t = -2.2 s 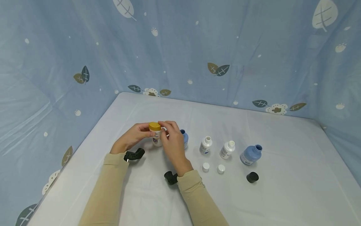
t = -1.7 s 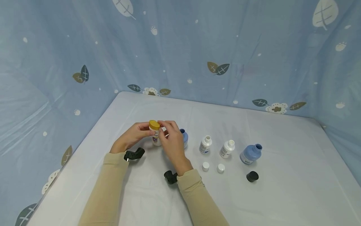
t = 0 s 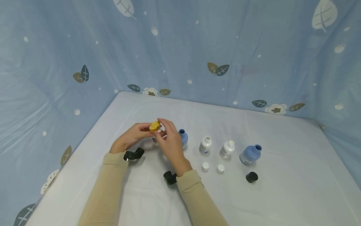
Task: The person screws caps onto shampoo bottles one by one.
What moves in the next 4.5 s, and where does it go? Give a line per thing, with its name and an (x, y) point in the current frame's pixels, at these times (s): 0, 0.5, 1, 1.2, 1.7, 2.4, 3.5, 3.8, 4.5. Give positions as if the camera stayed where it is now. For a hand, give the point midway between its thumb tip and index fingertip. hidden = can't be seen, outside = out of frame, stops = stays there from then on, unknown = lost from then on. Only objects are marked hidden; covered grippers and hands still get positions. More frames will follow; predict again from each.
left hand: (154, 131) (154, 131) (154, 132) (154, 131) (154, 132) (154, 131) (151, 131) (151, 131) (150, 120)

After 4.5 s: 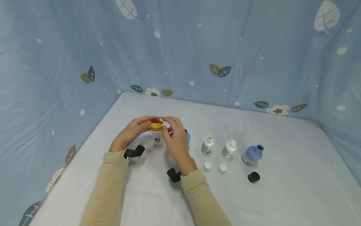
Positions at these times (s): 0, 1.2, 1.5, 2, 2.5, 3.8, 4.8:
black bottle cap: hidden (185, 171) (185, 171) (185, 171) (183, 172) (185, 157) (190, 127)
left hand: (153, 121) (180, 121) (189, 126) (190, 133) (189, 140) stops
right hand: (161, 122) (195, 127) (194, 137) (187, 158) (179, 169) (179, 156) (187, 126)

